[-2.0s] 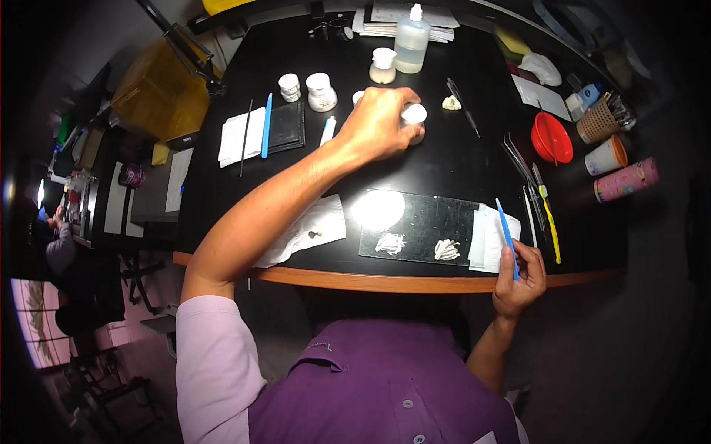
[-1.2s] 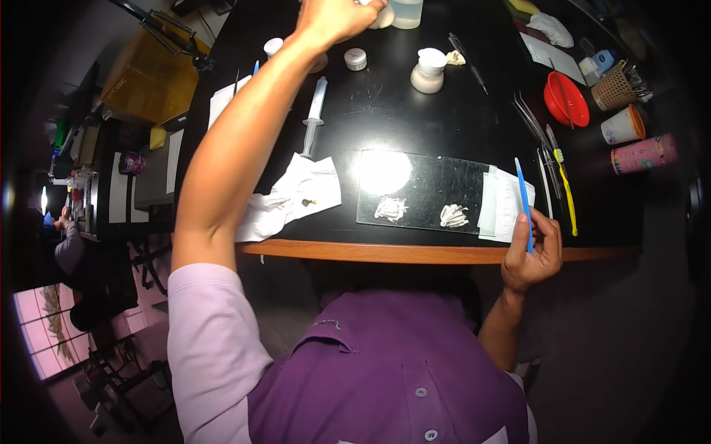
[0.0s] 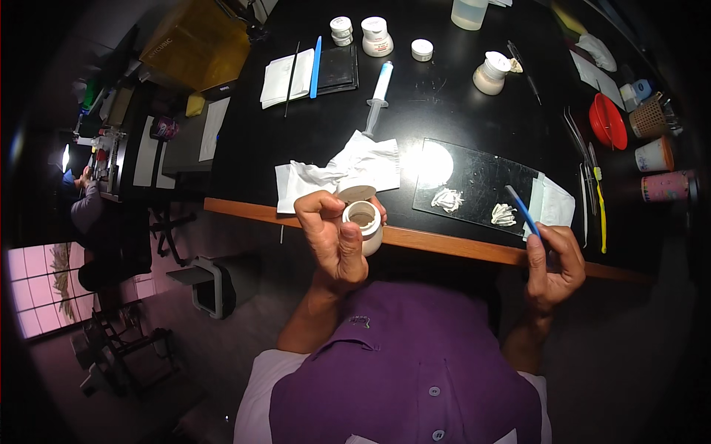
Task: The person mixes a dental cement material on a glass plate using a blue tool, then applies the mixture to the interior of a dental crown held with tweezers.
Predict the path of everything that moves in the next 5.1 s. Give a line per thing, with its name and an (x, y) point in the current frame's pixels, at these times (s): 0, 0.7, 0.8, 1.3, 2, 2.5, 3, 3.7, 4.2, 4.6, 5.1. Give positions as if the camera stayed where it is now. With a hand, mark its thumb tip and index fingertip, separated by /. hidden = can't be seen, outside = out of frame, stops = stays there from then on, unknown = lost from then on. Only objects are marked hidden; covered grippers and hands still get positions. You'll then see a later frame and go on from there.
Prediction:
blue mixing spatula: (526, 214) (476, 173) (476, 172) (478, 183) (484, 199) (473, 194) (485, 209) (471, 207) (473, 209) (474, 212) (484, 204)
powder jar with white flip lid: (362, 226) (425, 170) (428, 167) (439, 168) (437, 177) (381, 181) (312, 155) (272, 144) (289, 144) stops
translucent squeeze bottle: (469, 11) (469, 11) (469, 11) (469, 11) (469, 11) (469, 11) (469, 11) (469, 11) (469, 11) (455, 6) (441, 35)
left hand: (357, 226)/(336, 204) (416, 180)/(432, 156) (418, 176)/(437, 157) (425, 173)/(450, 163) (423, 178)/(448, 170) (393, 191)/(369, 163) (319, 152)/(305, 118) (279, 150)/(254, 121) (440, 16)/outside (471, 5)/outside (447, 24)/outside
right hand: (536, 235)/(540, 223) (504, 191)/(498, 175) (505, 188)/(498, 173) (500, 198)/(497, 186) (498, 213)/(498, 201) (495, 212)/(492, 198) (499, 226)/(499, 213) (488, 228)/(489, 217) (483, 230)/(486, 214) (482, 232)/(484, 216) (494, 227)/(497, 213)

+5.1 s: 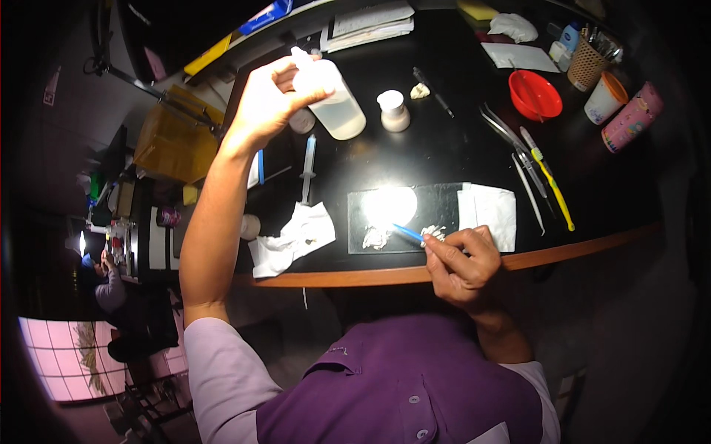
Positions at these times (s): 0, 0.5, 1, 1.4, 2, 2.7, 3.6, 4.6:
translucent squeeze bottle: (334, 102) (343, 135) (357, 141) (359, 140) (362, 141) (365, 142) (354, 134) (354, 134)
small white bottle cap: (300, 55) (321, 105) (335, 105) (337, 104) (338, 102) (340, 100) (283, 89) hidden
left hand: (331, 93)/(323, 63) (339, 115)/(330, 81) (355, 101)/(327, 94) (348, 102)/(328, 94) (345, 99)/(335, 93) (362, 90)/(335, 94) (310, 90)/(297, 87) (282, 198)/(254, 170)

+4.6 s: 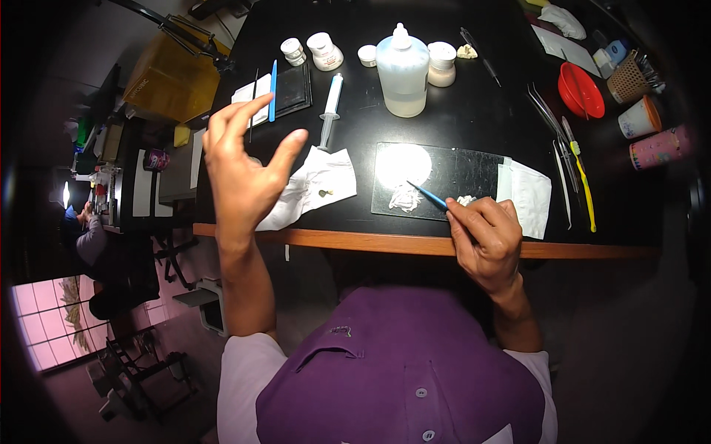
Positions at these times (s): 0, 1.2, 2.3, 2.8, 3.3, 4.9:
blue mixing spatula: (433, 199) (433, 202) (447, 197) (446, 197) (447, 196) (430, 215)
translucent squeeze bottle: (403, 74) (401, 73) (352, 220) (351, 219) (347, 216) (364, 77)
left hand: (300, 136)/(271, 98) (407, 98)/(383, 59) (340, 253)/(343, 193) (337, 250)/(343, 194) (335, 245)/(339, 189) (385, 217)/(380, 194)
right hand: (450, 217)/(449, 205) (452, 219)/(450, 208) (465, 215)/(465, 201) (464, 215)/(465, 202) (465, 214)/(466, 200) (445, 239)/(441, 228)

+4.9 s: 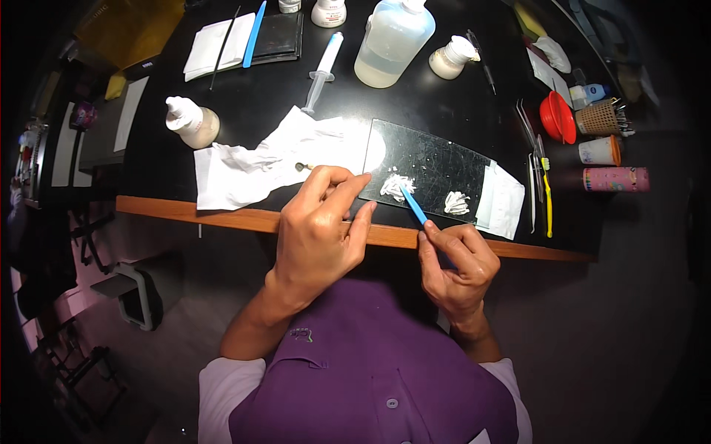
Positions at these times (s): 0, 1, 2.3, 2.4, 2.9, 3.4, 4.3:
blue mixing spatula: (414, 206) (414, 211) (424, 218) (416, 218) (419, 212) stops

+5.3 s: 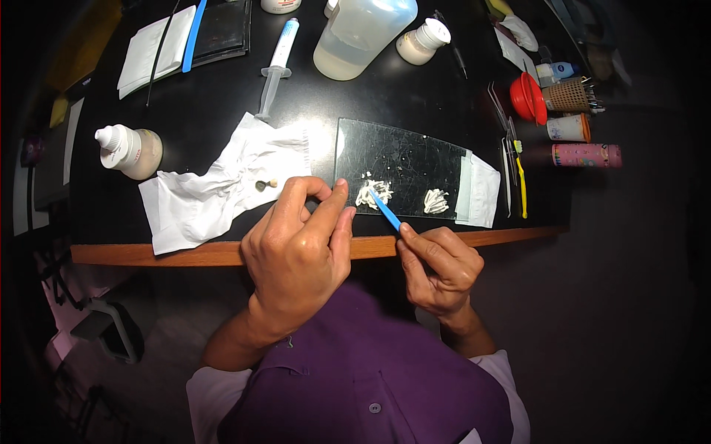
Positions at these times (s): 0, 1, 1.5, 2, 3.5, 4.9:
translucent squeeze bottle: (361, 32) (361, 32) (361, 32) (361, 32) (361, 32) outside
right hand: (403, 237)/(403, 221) (402, 237)/(404, 221) (414, 249)/(412, 229) (411, 241)/(408, 223) (403, 241)/(404, 222) (401, 228)/(400, 219)

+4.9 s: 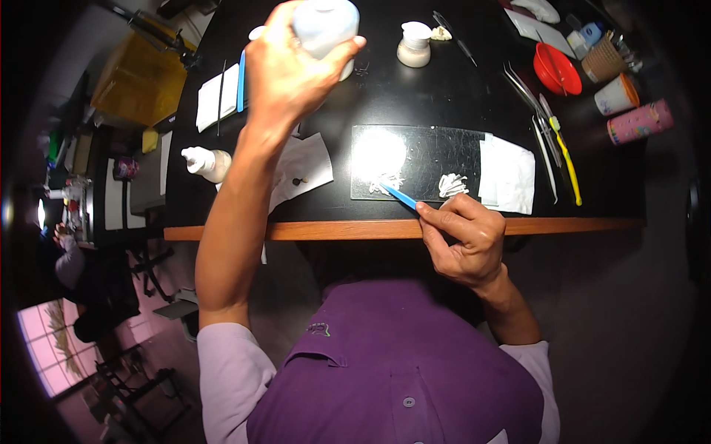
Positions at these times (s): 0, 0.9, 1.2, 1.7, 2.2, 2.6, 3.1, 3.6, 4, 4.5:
blue mixing spatula: (403, 199) (441, 201) (442, 201) (442, 204) (445, 204) (435, 201) (405, 207) (409, 206) (410, 202) (415, 205)
translucent squeeze bottle: (327, 31) (320, 171) (320, 168) (322, 167) (288, 112) (348, 46) (356, 56) stops
left hand: (358, 41)/(319, 9) (308, 181)/(351, 146) (309, 181)/(355, 140) (315, 173)/(360, 138) (316, 145)/(304, 66) (374, 55)/(338, 19) (330, 124)/(322, 75) (363, 207)/(358, 184) (365, 208)/(362, 186) (364, 208)/(362, 188)
right hand: (428, 217)/(421, 206) (438, 207)/(439, 187) (439, 209)/(439, 189) (440, 213)/(441, 191) (442, 213)/(445, 190) (441, 208)/(441, 190) (421, 226)/(418, 210) (424, 229)/(418, 210) (429, 225)/(421, 207) (431, 228)/(424, 210)

